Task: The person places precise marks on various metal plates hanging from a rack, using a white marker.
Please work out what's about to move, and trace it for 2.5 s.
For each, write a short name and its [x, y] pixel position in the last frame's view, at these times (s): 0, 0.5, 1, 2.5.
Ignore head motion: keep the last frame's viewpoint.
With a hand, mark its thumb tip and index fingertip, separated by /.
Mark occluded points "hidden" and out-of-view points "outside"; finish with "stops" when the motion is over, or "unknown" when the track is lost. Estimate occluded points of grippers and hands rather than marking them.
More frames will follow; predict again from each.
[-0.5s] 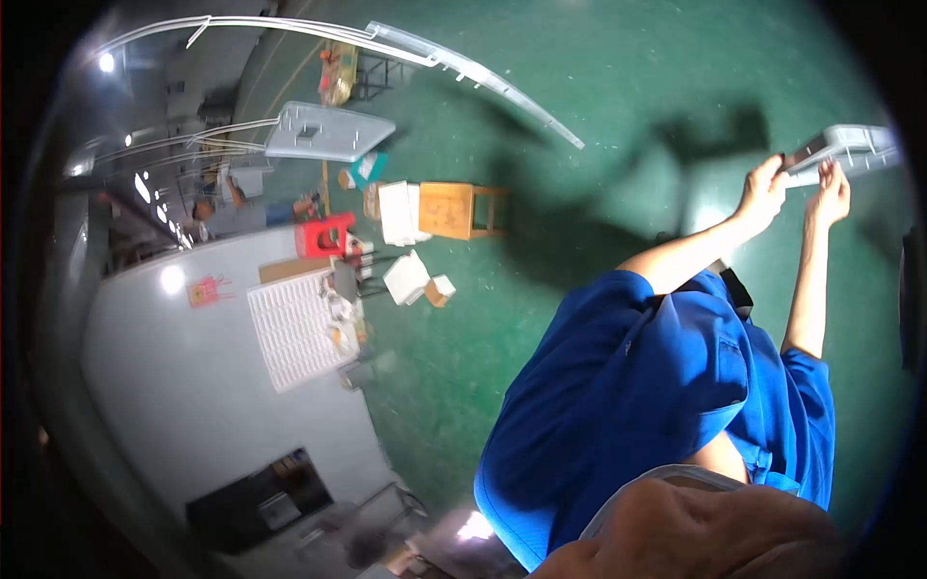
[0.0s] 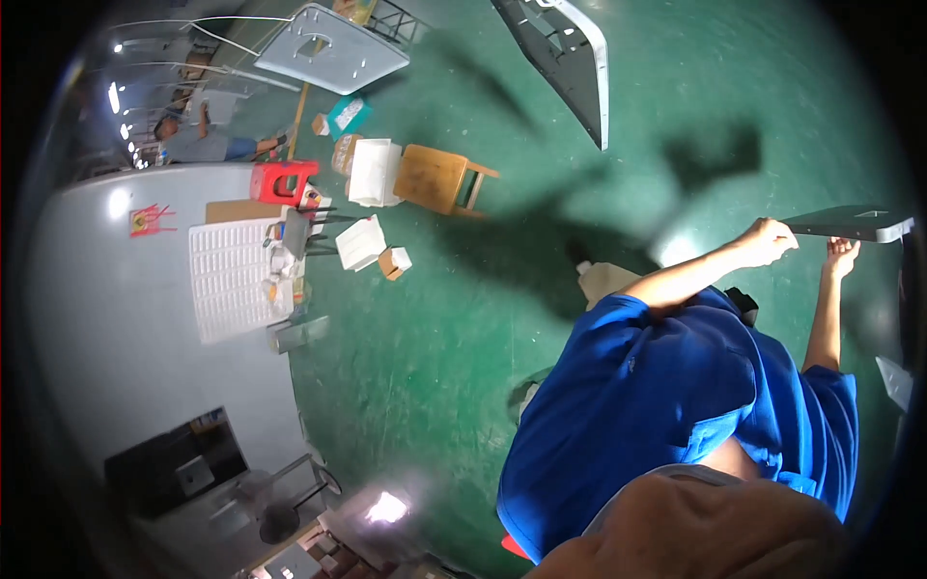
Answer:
gray metal plate: [850, 223] [823, 203] stops
white marker: [818, 239] [802, 239] [781, 239] [792, 244]
left hand: [784, 235]/[788, 243] [699, 196]/[710, 197] [767, 207]/[772, 191] [750, 199]/[756, 200]
right hand: [852, 231]/[840, 223] [812, 256]/[816, 254] [785, 254]/[787, 250] [804, 249]/[795, 246]

